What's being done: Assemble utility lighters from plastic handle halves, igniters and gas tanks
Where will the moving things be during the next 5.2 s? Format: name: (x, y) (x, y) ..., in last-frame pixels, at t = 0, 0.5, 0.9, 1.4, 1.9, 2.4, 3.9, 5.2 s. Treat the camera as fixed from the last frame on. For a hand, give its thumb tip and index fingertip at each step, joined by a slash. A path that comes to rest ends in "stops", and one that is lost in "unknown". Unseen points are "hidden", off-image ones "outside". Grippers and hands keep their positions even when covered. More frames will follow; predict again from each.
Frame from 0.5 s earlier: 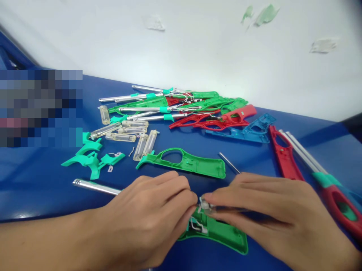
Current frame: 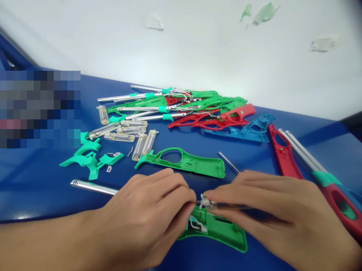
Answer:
clear gas tank: (225, 205) (225, 206) (223, 207) (226, 206) (227, 215) (226, 216) (221, 212) (221, 212)
green lighter body with metal nozzle: (203, 225) (202, 224) (202, 224) (202, 223) (200, 225) (199, 222) (199, 218) (199, 218)
left hand: (191, 203)/(194, 208) (192, 203)/(196, 208) (190, 204)/(193, 209) (186, 205)/(192, 205) (199, 222)/(196, 206) (199, 223)/(201, 212) (197, 223)/(202, 220) (193, 227)/(193, 225)
right hand: (213, 203)/(205, 204) (214, 207)/(205, 205) (216, 216)/(207, 217) (209, 209)/(204, 204) (206, 217)/(205, 216) (214, 222)/(208, 213) (215, 228)/(211, 231) (211, 218)/(206, 220)

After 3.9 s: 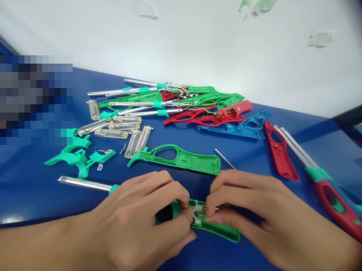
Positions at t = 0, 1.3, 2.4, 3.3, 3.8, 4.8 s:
green lighter body with metal nozzle: (193, 216) (193, 216) (193, 214) (196, 219) (183, 212) (177, 207)
left hand: (191, 221)/(196, 218) (187, 225)/(187, 223) (187, 219)/(192, 223) (185, 222)/(198, 211) (119, 198)/(145, 191) (107, 190)/(131, 180)
right hand: (209, 226)/(205, 228) (205, 216)/(201, 218) (204, 217)/(206, 225) (204, 226)/(204, 228) (205, 233)/(215, 218) (208, 175)/(200, 161)

